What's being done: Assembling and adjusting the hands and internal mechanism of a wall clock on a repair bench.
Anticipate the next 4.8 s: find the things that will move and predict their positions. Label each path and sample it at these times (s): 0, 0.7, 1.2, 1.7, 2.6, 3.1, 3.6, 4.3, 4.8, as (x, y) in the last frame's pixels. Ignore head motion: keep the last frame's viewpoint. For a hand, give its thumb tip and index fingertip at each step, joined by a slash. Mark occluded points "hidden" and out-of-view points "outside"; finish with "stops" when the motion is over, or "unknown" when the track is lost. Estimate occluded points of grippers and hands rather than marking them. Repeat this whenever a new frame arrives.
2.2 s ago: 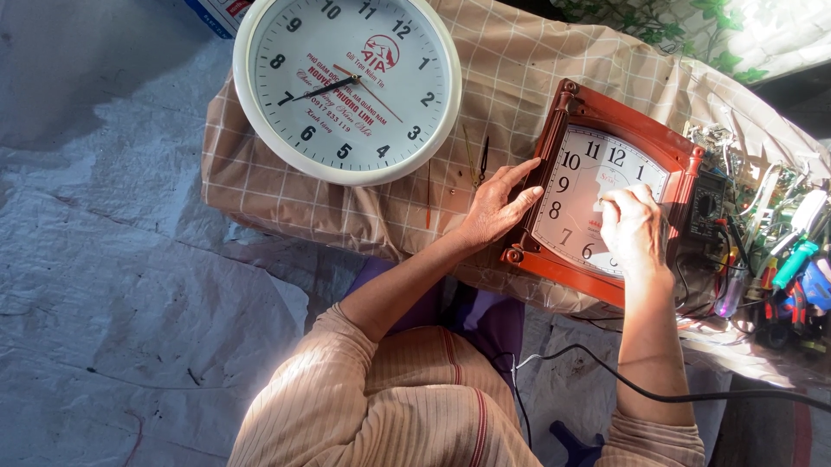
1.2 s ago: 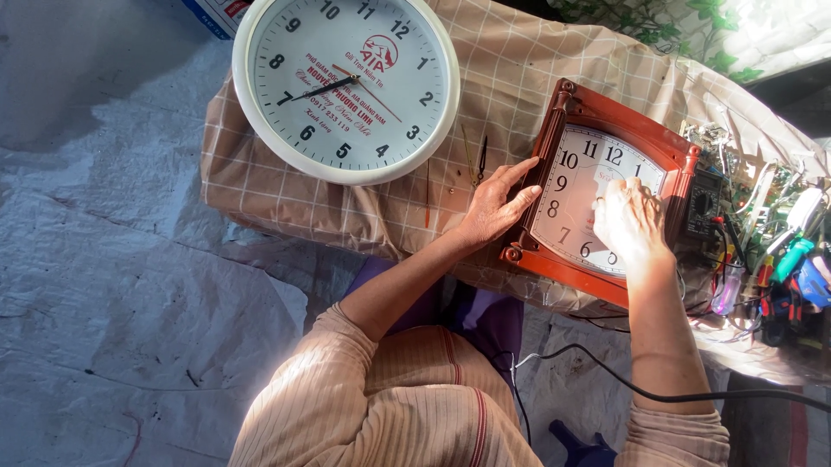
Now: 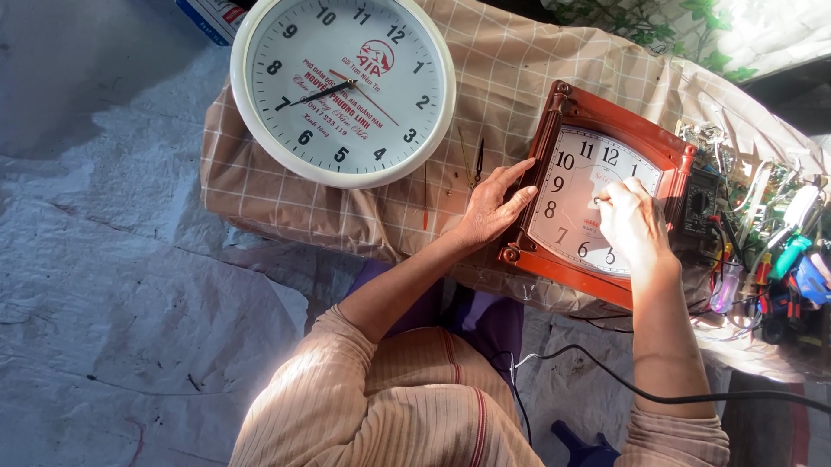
left hand: (534, 188)/(533, 156) (533, 187)/(533, 154) (535, 187)/(535, 157) (528, 190)/(530, 159) (598, 192)/(598, 190) (596, 187)/(597, 187) (599, 194)/(602, 195) (555, 187)/(549, 139) (552, 187)/(539, 146)
right hand: (603, 205)/(600, 199) (603, 200)/(603, 200) (603, 201)/(598, 195) (653, 271)/(660, 262) (634, 294)/(644, 285) (634, 292)/(644, 284) (633, 235)/(637, 229) (600, 204)/(598, 204) (608, 210)/(599, 202)

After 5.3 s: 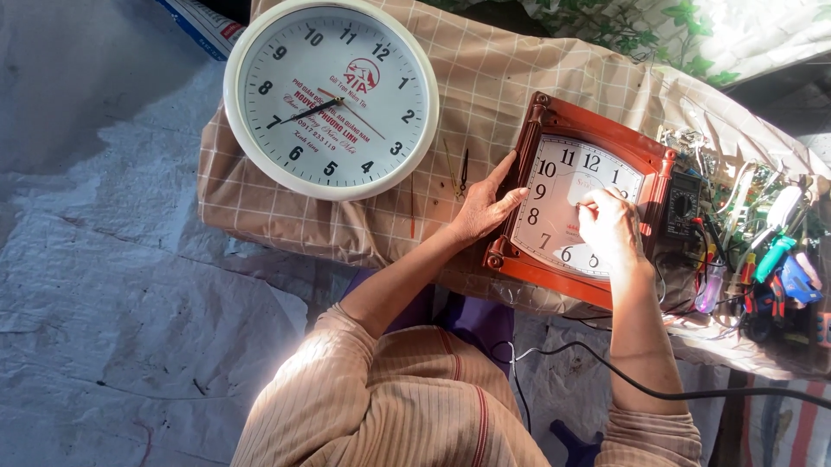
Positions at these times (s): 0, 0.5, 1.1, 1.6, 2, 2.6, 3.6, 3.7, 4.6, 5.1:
right hand: (583, 208)/(581, 202) (586, 209)/(583, 205) (588, 206)/(586, 199) (586, 202)/(593, 199) (587, 206)/(586, 203) (587, 209)/(587, 205) (585, 203)/(587, 200) (584, 201)/(587, 200) (585, 204)/(584, 201) (608, 213)/(615, 205)

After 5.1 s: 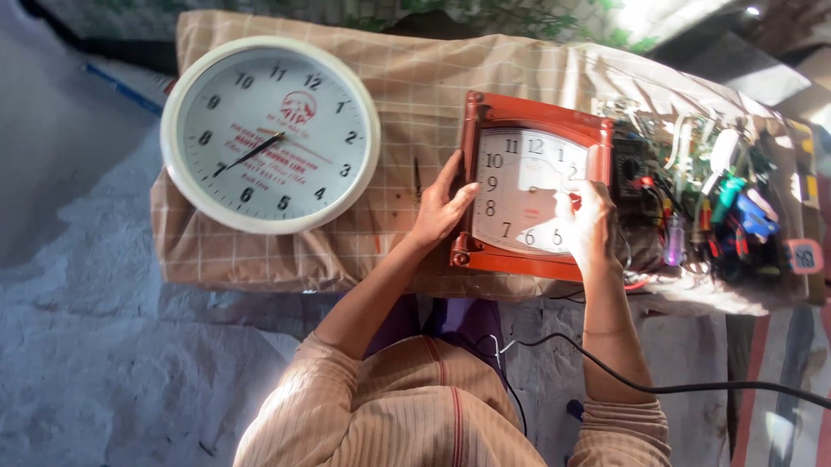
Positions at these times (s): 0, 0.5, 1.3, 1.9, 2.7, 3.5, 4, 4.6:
red and black handled pliers: (727, 241) (744, 254) (761, 236) outside (620, 224) (606, 182) stops
left hand: (480, 187)/(463, 149) (477, 186)/(467, 155) (472, 183)/(459, 153) (472, 184)/(455, 153) (588, 238)/(623, 148) (570, 196)/(579, 181) (566, 175)/(570, 165) (576, 169)/(575, 160)
right hand: (565, 198)/(570, 189) (714, 272)/(710, 269) (765, 245)/(756, 244) outside/(828, 251) (606, 170)/(619, 174) (593, 140)/(605, 150) (599, 141)/(608, 150) (612, 151)/(611, 164)

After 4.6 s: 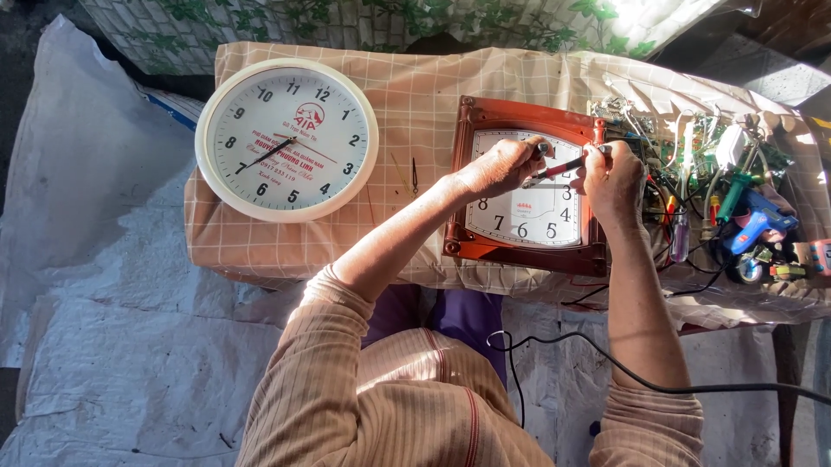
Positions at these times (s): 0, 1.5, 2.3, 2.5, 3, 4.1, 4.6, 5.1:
left hand: (546, 163)/(547, 155) (544, 166)/(545, 143) (547, 194)/(537, 124) (559, 190)/(541, 126) (554, 182)/(543, 128) (555, 199)/(551, 152) (552, 202)/(555, 156) (538, 200)/(558, 139)
right hand: (588, 146)/(591, 160) (574, 169)/(580, 164) (562, 173)/(572, 169) (561, 176)/(568, 168) (561, 176)/(568, 170) (543, 195)/(561, 120) (537, 197)/(560, 127) (529, 185)/(571, 127)

